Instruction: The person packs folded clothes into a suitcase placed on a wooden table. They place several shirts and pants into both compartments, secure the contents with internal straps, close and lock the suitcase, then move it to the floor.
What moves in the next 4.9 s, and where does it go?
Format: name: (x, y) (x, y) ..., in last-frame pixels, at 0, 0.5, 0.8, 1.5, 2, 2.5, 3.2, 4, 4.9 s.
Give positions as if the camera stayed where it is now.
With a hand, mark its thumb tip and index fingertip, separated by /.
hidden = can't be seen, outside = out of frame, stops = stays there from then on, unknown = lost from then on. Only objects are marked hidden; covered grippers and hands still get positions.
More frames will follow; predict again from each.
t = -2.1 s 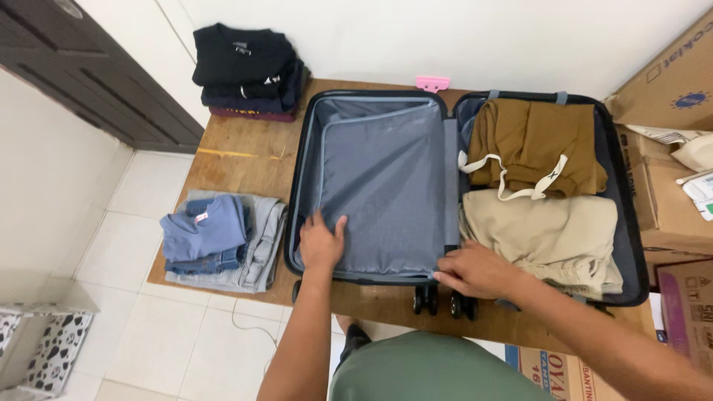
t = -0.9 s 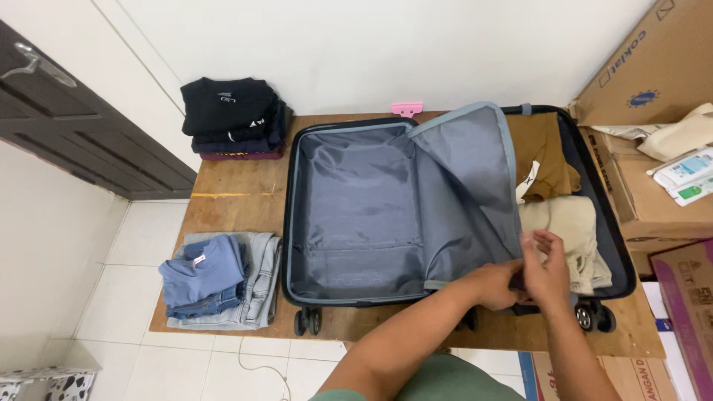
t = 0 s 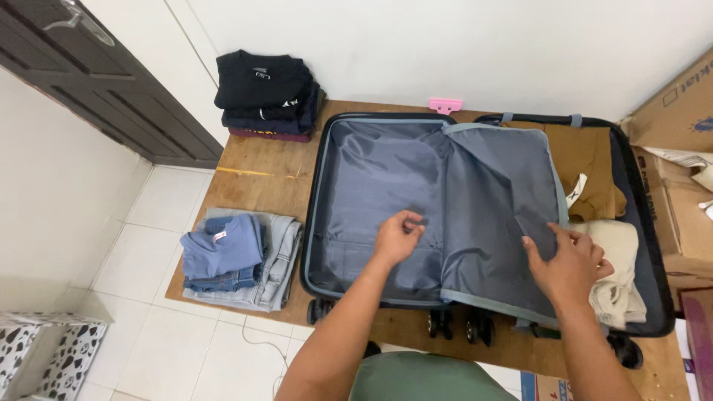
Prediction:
grey suitcase divider flap: (504, 217) (527, 205) stops
folded black T-shirts: (262, 84) (262, 84) (262, 84) (252, 93) (250, 93) (243, 76) (376, 169) (380, 156) (381, 154)
left hand: (423, 229)/(419, 221) (362, 166)/(358, 163) (300, 157)/(299, 156) (255, 116)/(247, 133) (236, 94)/(249, 115) (232, 81)/(234, 80) (349, 157)/(342, 152) (356, 189)/(353, 152) (366, 165)/(358, 155)
right hand: (524, 242)/(549, 225) (357, 189)/(361, 172) (299, 175)/(298, 159) (277, 104)/(293, 120) (280, 94)/(293, 109) (283, 70)/(276, 105) (404, 155)/(412, 146) (374, 175)/(386, 151) (374, 139)/(383, 141)

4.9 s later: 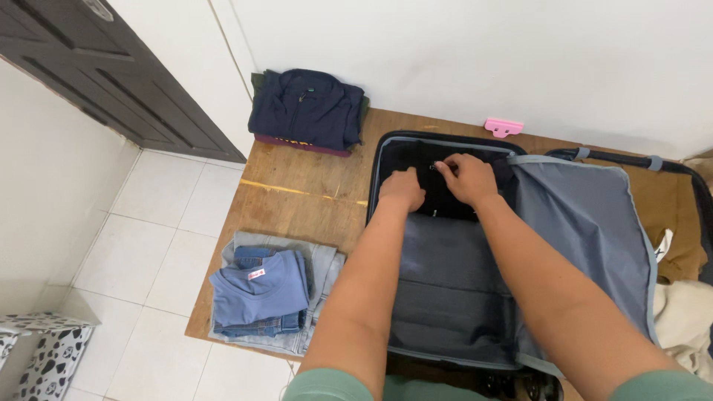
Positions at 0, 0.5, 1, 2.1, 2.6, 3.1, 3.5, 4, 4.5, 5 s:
folded navy jacket and green garment: (308, 108) (308, 108) (293, 105) (297, 106) (322, 138) (443, 235) (434, 248) (435, 249) (432, 250) (433, 264)
left hand: (423, 193)/(412, 177) (363, 159)/(361, 145) (299, 134)/(285, 136) (276, 117)/(280, 114) (299, 175)/(288, 144) (392, 222)/(383, 208) (403, 230)/(372, 209) (407, 228)/(379, 208) (439, 256)/(415, 220) (436, 254)/(411, 221)
right hand: (439, 165)/(446, 166) (363, 146)/(362, 139) (325, 124)/(358, 130) (333, 115)/(336, 124) (377, 131)/(361, 134) (498, 229)/(488, 217) (483, 242)/(500, 230) (486, 242)/(502, 228) (437, 256)/(450, 225) (438, 252)/(448, 226)

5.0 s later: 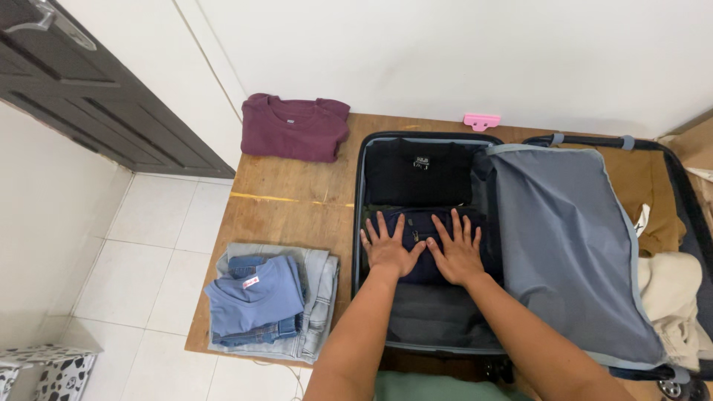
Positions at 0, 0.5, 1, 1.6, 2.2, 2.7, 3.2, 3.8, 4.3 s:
folded maroon T-shirt: (293, 128) (293, 128) (293, 128) (292, 130) (293, 151) (423, 162) (423, 174) (423, 179) (432, 165)
left hand: (426, 243)/(400, 214) (364, 175)/(358, 176) (301, 143)/(291, 144) (264, 128)/(231, 131) (263, 149)/(269, 156) (372, 163)/(352, 147) (418, 205)/(395, 151) (419, 200)/(387, 151) (416, 203)/(399, 171)
right hand: (429, 241)/(436, 215) (391, 189)/(396, 179) (321, 144)/(337, 158) (324, 126)/(341, 136) (316, 133)/(318, 125) (481, 151)/(469, 151) (436, 203)/(457, 151) (438, 211)/(449, 154) (434, 199)/(436, 167)

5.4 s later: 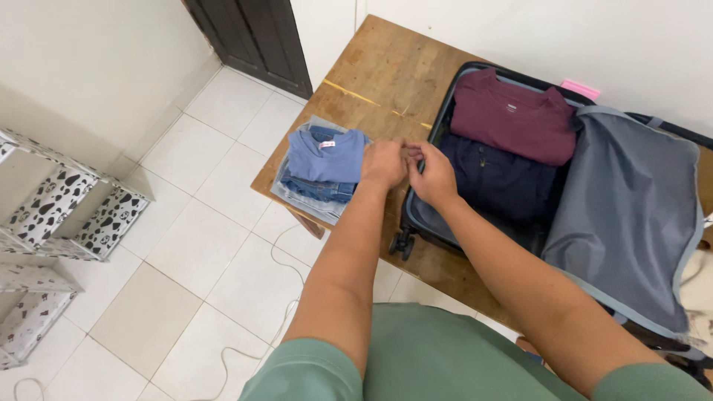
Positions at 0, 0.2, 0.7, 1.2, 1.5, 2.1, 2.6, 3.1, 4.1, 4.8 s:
folded light blue T-shirt: (325, 155) (313, 149) (326, 156) (329, 156) (337, 150) (479, 190) (481, 219) (471, 219) (484, 220) (560, 238)
folded blue denim shorts: (320, 188) (320, 188) (320, 188) (320, 188) (334, 182) (465, 206) (488, 198) (483, 198) (483, 188) (474, 206)
left hand: (404, 159)/(403, 147) (357, 139)/(353, 126) (318, 146)/(288, 146) (321, 145)/(293, 141) (329, 136)/(314, 138) (473, 170)/(456, 151) (470, 207)/(458, 167) (464, 209)/(451, 167) (473, 194)/(472, 203) (503, 199)/(505, 194)
right hand: (410, 160)/(411, 148) (367, 151)/(380, 132) (340, 154)/(377, 155) (342, 161)/(364, 155) (350, 153)/(374, 144) (494, 191)/(518, 172) (487, 224)/(514, 204) (481, 224)/(514, 205) (493, 231)/(513, 227) (579, 247)/(601, 228)

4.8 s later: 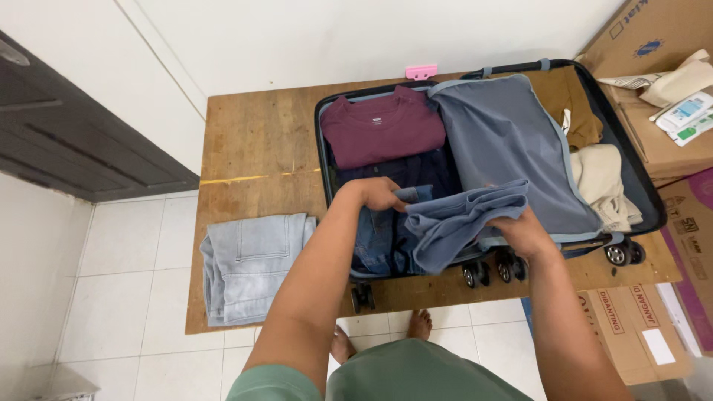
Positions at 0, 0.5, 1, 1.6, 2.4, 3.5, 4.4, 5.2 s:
folded light blue T-shirt: (465, 221) (463, 229) (402, 212) (396, 221) (386, 217) (385, 221) (382, 229) (382, 229)
folded blue denim shorts: (384, 234) (398, 243) (401, 258) stops
left hand: (404, 211)/(404, 203) (414, 218)/(404, 203) (392, 227)/(363, 194) (392, 244)/(356, 214) (379, 233)/(329, 205) (378, 240)/(364, 207) (238, 272)/(212, 268) (301, 223)/(275, 214)
right hand: (483, 217)/(489, 190) (478, 230)/(486, 205) (421, 205)/(414, 198) (419, 217)/(432, 215) (405, 220)/(432, 203) (391, 238)/(400, 199) (272, 279)/(312, 244) (307, 238)/(314, 219)

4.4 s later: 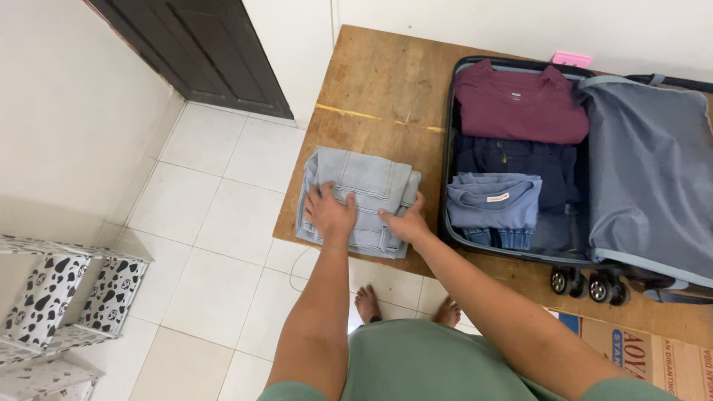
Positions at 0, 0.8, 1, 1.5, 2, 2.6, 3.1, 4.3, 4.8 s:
grey suitcase divider flap: (652, 178) (652, 178) (652, 178) (657, 158) (690, 166) (547, 177) (573, 176) (553, 163) (548, 153)
left hand: (352, 196)/(330, 185) (435, 167)/(413, 151) (537, 173)/(528, 156) (653, 209)/(647, 186) (677, 156)/(653, 147) (478, 141)/(453, 146) (511, 156)/(513, 115) (497, 89)/(483, 62) (512, 78)/(497, 71)
right hand: (380, 213)/(421, 194) (443, 183)/(450, 167) (565, 177)/(575, 169) outside outside (442, 205)/(441, 181) (549, 171)/(550, 169) (561, 84)/(574, 63) (552, 79)/(559, 85)

